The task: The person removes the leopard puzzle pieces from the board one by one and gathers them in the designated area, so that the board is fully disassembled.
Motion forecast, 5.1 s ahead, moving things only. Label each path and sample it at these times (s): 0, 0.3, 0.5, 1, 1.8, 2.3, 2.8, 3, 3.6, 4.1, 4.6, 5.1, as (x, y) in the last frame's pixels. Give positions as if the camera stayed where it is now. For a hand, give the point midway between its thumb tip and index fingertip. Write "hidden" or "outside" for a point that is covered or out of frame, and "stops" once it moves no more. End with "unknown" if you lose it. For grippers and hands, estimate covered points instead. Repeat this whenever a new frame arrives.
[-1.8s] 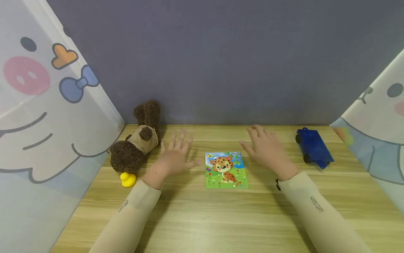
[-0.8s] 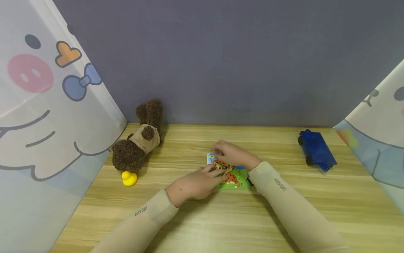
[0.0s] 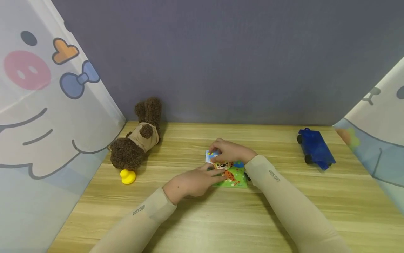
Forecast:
puzzle corner piece with yellow bee and leopard ear: (213, 156) (213, 156) (213, 156) (213, 156) (213, 155) (214, 155) (215, 152) (218, 146) (245, 144) (255, 156) stops
right hand: (209, 159) (210, 160) (209, 160) (209, 161) (210, 159) (209, 157) (211, 150) (215, 144) (245, 140) (254, 152) stops

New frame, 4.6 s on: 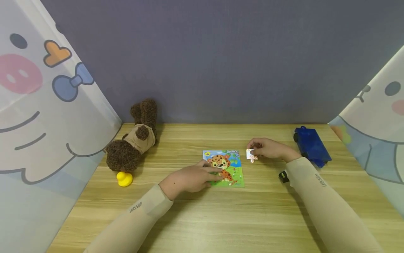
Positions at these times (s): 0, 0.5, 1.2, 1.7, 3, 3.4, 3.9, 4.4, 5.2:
right hand: (250, 153) (251, 153) (235, 137) (216, 153) (214, 160) (214, 160) (215, 159) (215, 158) (223, 148)

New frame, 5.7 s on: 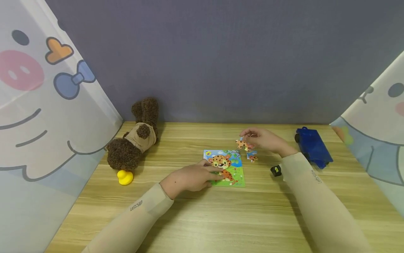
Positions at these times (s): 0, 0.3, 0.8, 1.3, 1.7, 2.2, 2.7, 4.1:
puzzle piece with spotted leopard forehead: (244, 144) (257, 143) (267, 153) (265, 155) (265, 155) (265, 155) (265, 156) hidden
left hand: (218, 185) (217, 185) (217, 185) (218, 185) (217, 185) (218, 185) (218, 185) (227, 183)
right hand: (243, 138) (257, 138) (267, 148) (266, 152) (265, 152) (264, 152) (259, 142) (231, 158)

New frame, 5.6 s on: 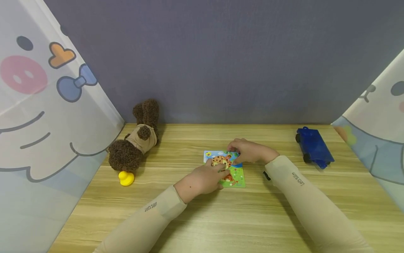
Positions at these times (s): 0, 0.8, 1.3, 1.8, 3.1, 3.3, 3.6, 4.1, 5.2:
puzzle corner piece with green tree and blue water: (234, 157) (234, 156) (233, 156) (233, 153) (266, 144) (274, 146) (279, 155) (283, 158) (282, 159)
right hand: (230, 160) (230, 160) (228, 157) (231, 152) (265, 141) (273, 142) (277, 152) (282, 155) (282, 156)

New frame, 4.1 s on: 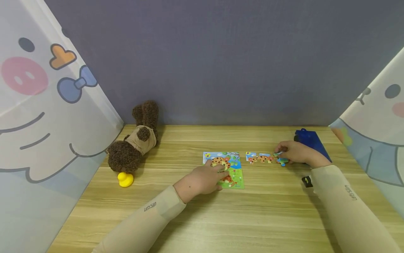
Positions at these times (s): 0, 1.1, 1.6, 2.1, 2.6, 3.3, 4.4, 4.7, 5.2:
left hand: (226, 184) (226, 184) (226, 181) (219, 172) (208, 168) stops
right hand: (280, 156) (281, 157) (272, 149) (252, 147) (227, 154) (209, 163) (208, 171) stops

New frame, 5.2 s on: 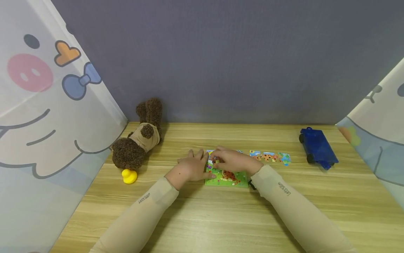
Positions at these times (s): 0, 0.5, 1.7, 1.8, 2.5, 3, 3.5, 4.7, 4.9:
puzzle edge piece with flowers and leopard cheek: (214, 165) (214, 164) (245, 153) (250, 155) (258, 168) stops
right hand: (211, 167) (213, 166) (245, 151) (249, 151) (258, 168) (257, 169) (255, 161) (225, 157) (224, 162)

